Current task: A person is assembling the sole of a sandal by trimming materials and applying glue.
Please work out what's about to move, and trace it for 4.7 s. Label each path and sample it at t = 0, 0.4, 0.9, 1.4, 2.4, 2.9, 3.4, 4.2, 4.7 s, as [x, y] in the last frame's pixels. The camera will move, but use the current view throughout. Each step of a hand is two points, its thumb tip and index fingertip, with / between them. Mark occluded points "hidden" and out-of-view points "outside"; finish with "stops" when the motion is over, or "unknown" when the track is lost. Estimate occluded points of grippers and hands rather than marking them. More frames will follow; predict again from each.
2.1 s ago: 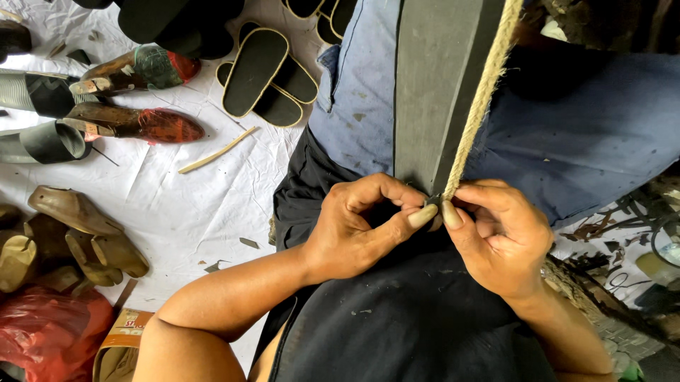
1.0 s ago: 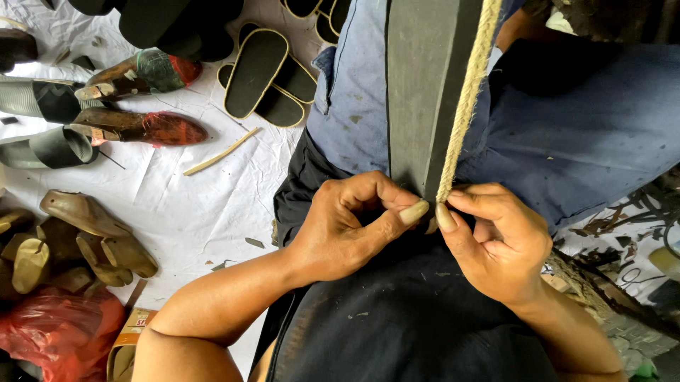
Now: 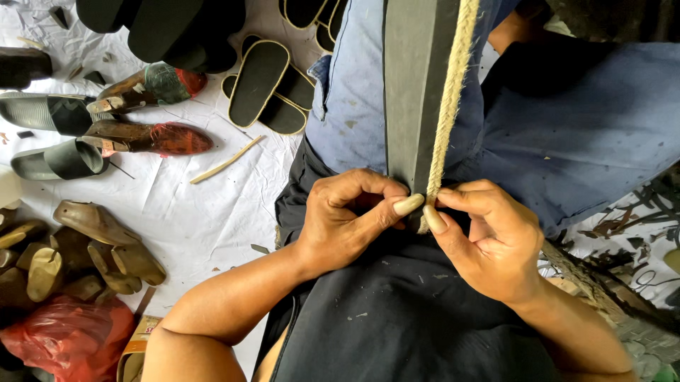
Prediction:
black sandal sole with braided jute trim: [425, 95] [428, 97] [422, 97] [410, 64] [467, 92] [468, 70] [474, 63] [467, 62] [474, 65]
left hand: [409, 205]/[402, 202] [406, 209]/[404, 199] [403, 204]/[397, 201] [413, 185]/[420, 155] [477, 170]/[463, 68] [473, 149]/[462, 46] [482, 144]/[476, 45] [474, 141]/[467, 39] [483, 131]/outside
right hand: [432, 214]/[442, 195] [432, 209]/[446, 194] [425, 212]/[433, 196] [467, 199]/[495, 168] [537, 93]/[535, 69] [506, 76]/[503, 71] [500, 68]/[512, 69] [492, 86]/[505, 68] [534, 11]/[530, 26]

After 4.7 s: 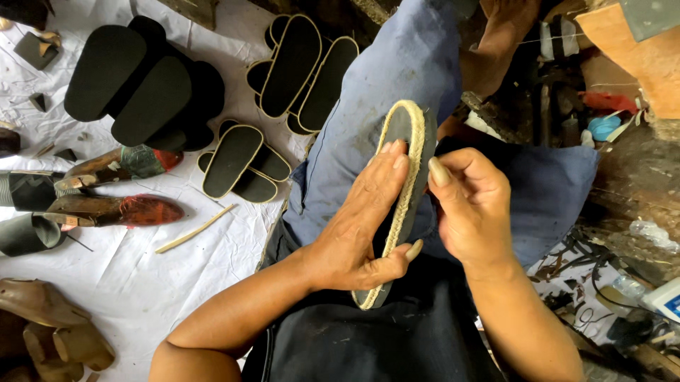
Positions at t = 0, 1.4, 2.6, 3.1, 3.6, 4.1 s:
black sandal sole with braided jute trim: [399, 202] [417, 230] [563, 255] [562, 227] [543, 250] [503, 233]
left hand: [410, 244]/[402, 161] [405, 274]/[415, 213] [431, 264]/[425, 193] [469, 233]/[467, 187] [512, 287]/[507, 231] [498, 279]/[499, 234]
right hand: [432, 170]/[432, 175] [499, 147]/[441, 118] outside [606, 274]/[673, 250] [526, 273]/[577, 233] [497, 229]/[518, 229]

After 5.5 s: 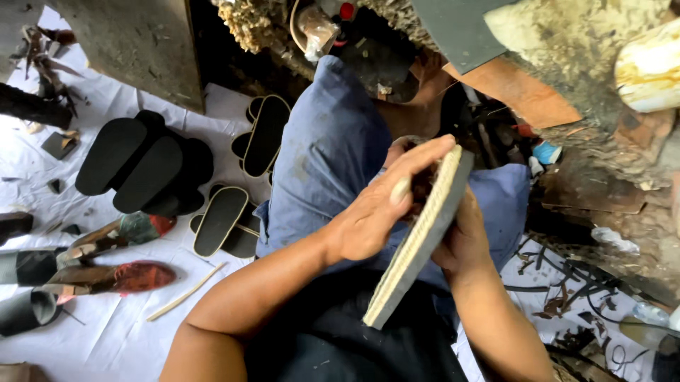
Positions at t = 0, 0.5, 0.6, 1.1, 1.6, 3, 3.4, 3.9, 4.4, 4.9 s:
black sandal sole with braided jute trim: [422, 233] [396, 225] [394, 222] [385, 223] [380, 220] [383, 133] [415, 123] [389, 139] [367, 131] [395, 210]
left hand: [402, 197]/[454, 150] [398, 173]/[402, 138] [397, 173]/[395, 134] [378, 176]/[374, 144] [372, 203]/[365, 171] [313, 110]/[400, 99] [354, 126]/[367, 102] [374, 144]/[377, 116] [332, 129]/[349, 109] [363, 249]/[392, 207]
right hand: [463, 189]/[424, 173] [442, 187]/[446, 179] [433, 205]/[429, 190] [408, 198]/[414, 194] [388, 229]/[399, 221] [395, 257]/[381, 226] [399, 233]/[421, 214] [374, 241]/[404, 222] [401, 218]/[430, 204] [455, 193]/[445, 190]

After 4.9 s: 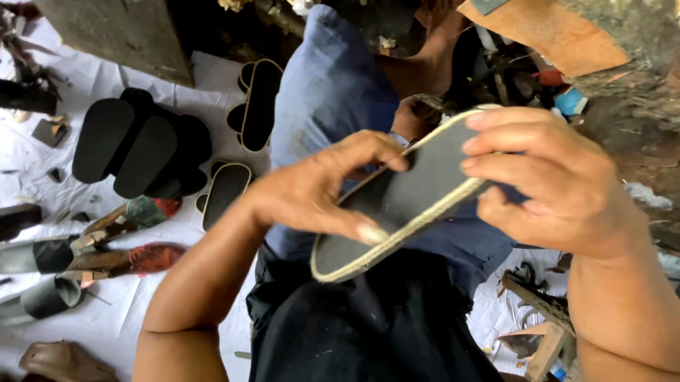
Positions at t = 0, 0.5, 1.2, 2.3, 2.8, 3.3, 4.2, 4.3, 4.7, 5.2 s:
black sandal sole with braided jute trim: [409, 193] [306, 191] [311, 174] [303, 160] [300, 160] [279, 177] [125, 252] [167, 247] [242, 220] [242, 220]
left hand: [375, 241]/[406, 188] [313, 218]/[282, 166] [299, 158]/[296, 126] [302, 152]/[285, 101] [298, 146]/[282, 97] [277, 168]/[279, 123] [145, 233]/[84, 221] [192, 232]/[146, 213] [260, 219]/[228, 197] [235, 214]/[203, 199]
right hand: [481, 168]/[470, 165] [330, 165]/[330, 151] [343, 146]/[343, 141] [322, 122]/[333, 132] [319, 117]/[332, 126] [340, 153]/[335, 155] unknown

